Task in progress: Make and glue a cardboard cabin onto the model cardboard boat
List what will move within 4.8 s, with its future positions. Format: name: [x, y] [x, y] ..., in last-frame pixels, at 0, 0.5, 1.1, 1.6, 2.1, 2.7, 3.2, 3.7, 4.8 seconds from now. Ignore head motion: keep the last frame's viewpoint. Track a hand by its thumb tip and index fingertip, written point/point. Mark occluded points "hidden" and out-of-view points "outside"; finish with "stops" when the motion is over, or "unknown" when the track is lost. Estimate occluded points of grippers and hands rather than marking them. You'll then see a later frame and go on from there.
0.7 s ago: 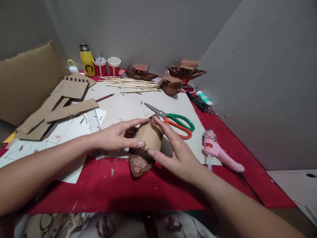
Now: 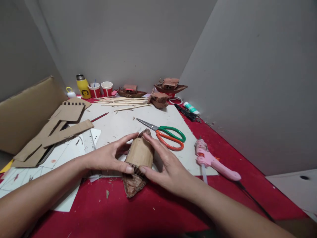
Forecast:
cardboard model boat with tan cabin roof: [138, 162] [137, 153] [135, 126] [137, 138] [136, 143] [135, 145] stops
left hand: [135, 173]/[141, 133] [131, 161]/[135, 128] [119, 162]/[114, 115] [123, 156]/[124, 114] [134, 155]/[129, 125] [131, 155]/[128, 127] [121, 154]/[118, 126] [124, 158]/[130, 147] [127, 152]/[130, 153]
right hand: [141, 166]/[143, 133] [160, 157]/[165, 123] [174, 160]/[180, 127] [172, 152]/[175, 124] [175, 151]/[172, 126] [229, 154]/[225, 138] [218, 158]/[211, 143] [233, 170]/[228, 162] [220, 168]/[214, 159]

